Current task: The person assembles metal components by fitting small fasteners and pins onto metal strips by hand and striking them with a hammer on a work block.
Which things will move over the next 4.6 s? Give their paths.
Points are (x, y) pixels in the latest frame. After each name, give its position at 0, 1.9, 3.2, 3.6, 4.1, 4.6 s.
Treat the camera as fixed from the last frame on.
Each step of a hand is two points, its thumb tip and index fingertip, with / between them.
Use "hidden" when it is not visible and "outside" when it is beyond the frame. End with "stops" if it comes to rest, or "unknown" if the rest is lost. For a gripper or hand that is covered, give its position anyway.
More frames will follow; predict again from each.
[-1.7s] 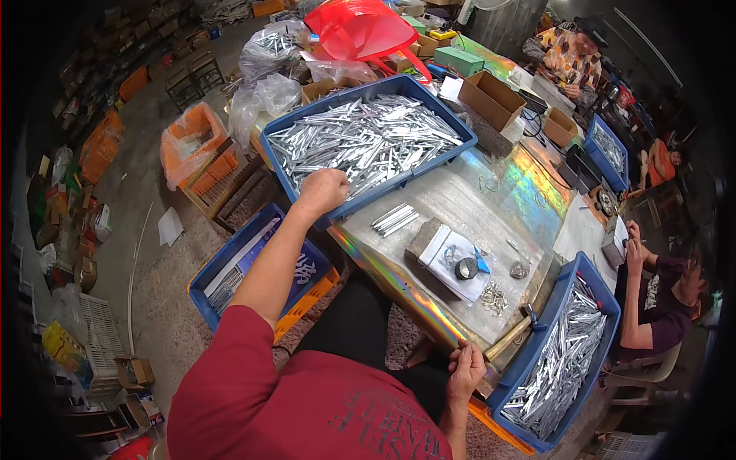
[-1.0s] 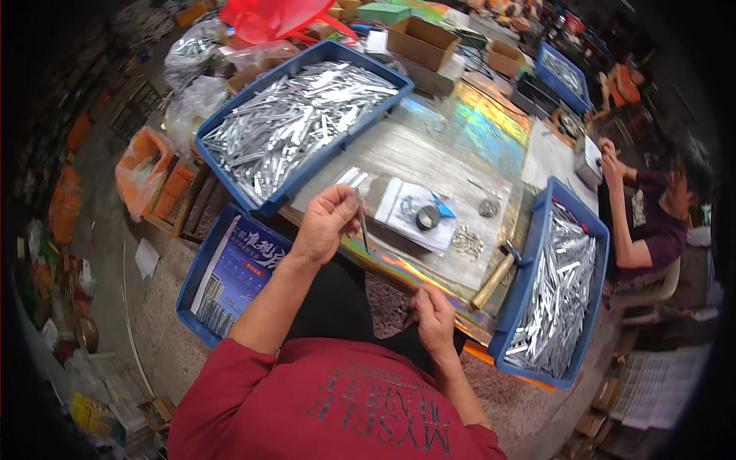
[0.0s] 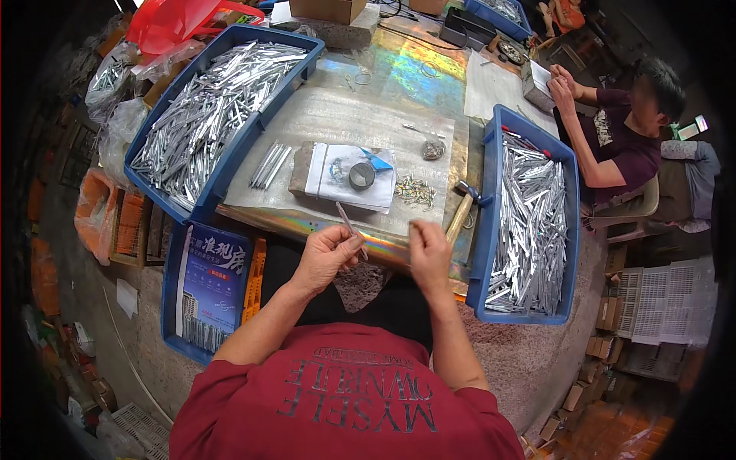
thin silver metal strip: (351, 230) (354, 226) (359, 233) (332, 178) (342, 155) (364, 162)
left hand: (359, 238)/(360, 244) (359, 229)/(364, 236) (368, 241)/(369, 250) (348, 186)/(353, 192) (353, 161)/(355, 161) (366, 169)/(363, 161)
right hand: (414, 228)/(415, 223) (382, 257)/(389, 244) (383, 256)/(394, 244) (387, 251)/(392, 236) (394, 256)/(395, 246) (406, 234)/(406, 223)

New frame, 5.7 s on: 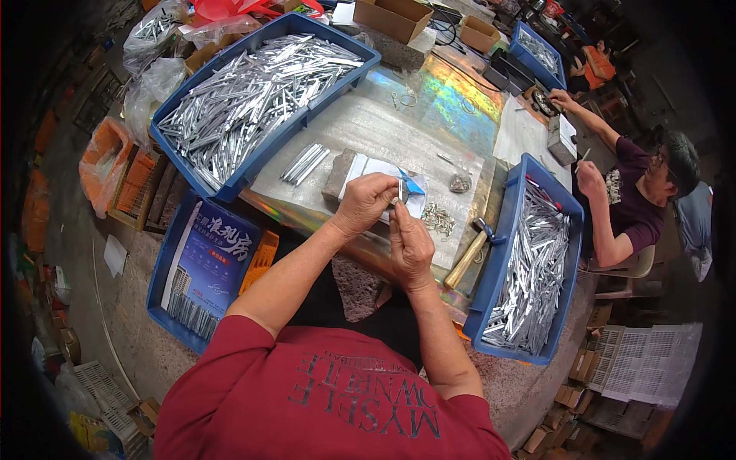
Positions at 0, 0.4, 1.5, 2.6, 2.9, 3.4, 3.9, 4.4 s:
wooden-handled hammer: (468, 254) (473, 248) (472, 202) (469, 239) (469, 242) (464, 249) stops
thin silver metal strip: (400, 193) (401, 201) (408, 204) (402, 196) (387, 189) (396, 259) (403, 278) (399, 274)
left hand: (400, 190)/(397, 182) (399, 192)/(398, 184) (402, 193)/(402, 187) (397, 187)/(397, 180) (387, 183)/(387, 180) (382, 252)/(381, 248) (398, 281)/(397, 273) (390, 277)/(386, 270)
right hand: (397, 222)/(400, 204) (464, 251)/(483, 239) (462, 243)/(485, 206) (468, 249)/(473, 233) (462, 251)/(465, 242) (414, 273)/(429, 256) (403, 280)/(408, 276) (426, 267)/(412, 269)

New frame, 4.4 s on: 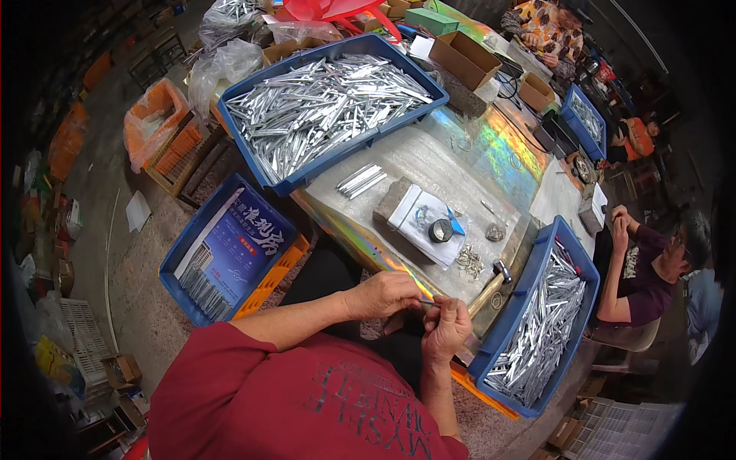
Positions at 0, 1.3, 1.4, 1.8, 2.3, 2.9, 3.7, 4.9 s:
thin silver metal strip: hidden hidden hidden (302, 128) (379, 230) (405, 274) (398, 266) (409, 270)
left hand: (417, 303)/(415, 296) (307, 154)/(304, 150) (307, 159)/(304, 155) (303, 137)/(303, 134) (379, 214)/(379, 219) (412, 289)/(412, 290) (404, 279)/(401, 284) (416, 275)/(412, 284)
right hand: (453, 300)/(440, 299) (430, 303)/(424, 297) (429, 303)/(424, 297) (427, 305)/(420, 300) (415, 302)/(409, 296) (413, 300)/(407, 301) (462, 271)/(465, 272) (422, 298)/(430, 285)

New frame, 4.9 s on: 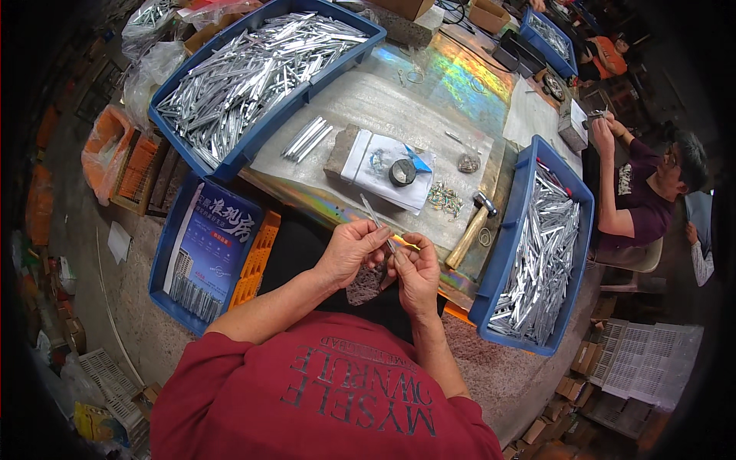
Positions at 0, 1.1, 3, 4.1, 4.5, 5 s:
wooden-handled hammer: (469, 232) (469, 232) (469, 232) (469, 232) (475, 224) (480, 214)
thin silver metal strip: (378, 224) (377, 225) (384, 149) (406, 169) (406, 179) (409, 181)
left hand: (385, 228)/(385, 239) (384, 232)/(384, 241) (393, 156)/(393, 158) (404, 167)/(402, 162) stops
right hand: (399, 251)/(406, 235) (398, 251)/(408, 236) (406, 257)/(406, 244) (400, 193)/(406, 177) (464, 227)/(483, 215) (463, 240)/(475, 218)

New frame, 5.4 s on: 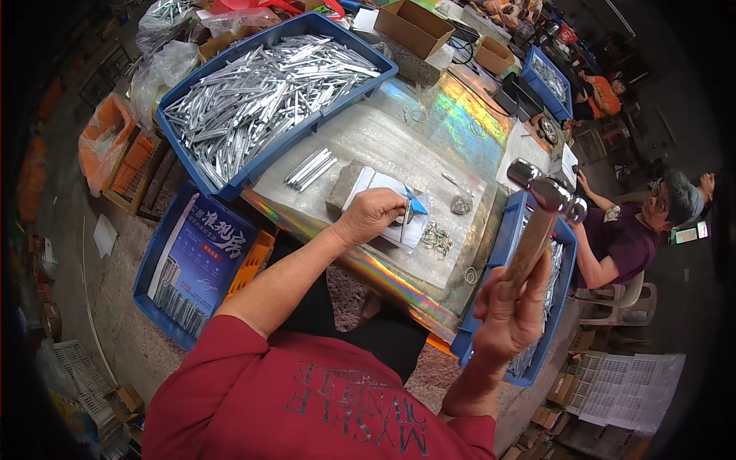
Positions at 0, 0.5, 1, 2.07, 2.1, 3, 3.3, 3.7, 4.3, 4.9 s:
wooden-handled hammer: (529, 247) (483, 226) (471, 255) (460, 265) stops
thin silver metal strip: (405, 222) (409, 222) (404, 218) (395, 288) (395, 287) (367, 259) hidden hidden hidden hidden
left hand: (405, 207)/(403, 205) (407, 208)/(405, 206) (403, 210)/(401, 204) (388, 281)/(389, 276) (388, 285)/(390, 279) (361, 256)/(359, 252) (306, 174)/(300, 175) (306, 174)/(298, 174) (254, 157)/(249, 151) (286, 147)/(288, 150)
right hand: (502, 282)/(533, 244) (461, 262)/(484, 229) (466, 270)/(478, 252) (393, 294)/(406, 278) (389, 294)/(402, 278) (403, 283)/(397, 271) (405, 289)/(399, 281) (406, 291)/(399, 285) (400, 292)/(393, 288) (394, 293)/(387, 288)

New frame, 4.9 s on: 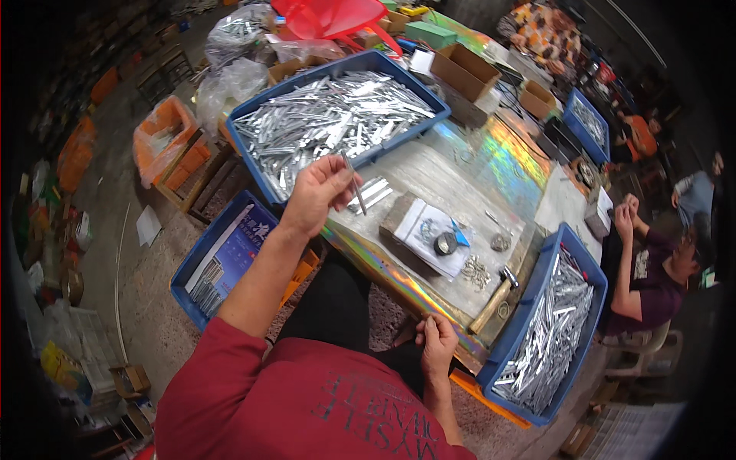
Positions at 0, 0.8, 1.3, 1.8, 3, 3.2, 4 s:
thin silver metal strip: (355, 185) (422, 290) (417, 284) (417, 285) (414, 285) (417, 288) (418, 291)
left hand: (351, 171)/(352, 173) (426, 300)/(429, 302) (421, 294)/(419, 298) (421, 296)/(418, 300) (419, 297)/(415, 301) (420, 301)/(416, 305) (421, 303)/(418, 307)
right hand: (431, 318)/(425, 314) (432, 315)/(425, 313) (464, 304)/(468, 292) (469, 302)/(472, 299) (461, 300)/(461, 300) (470, 299)/(470, 299) (463, 301)/(465, 301)

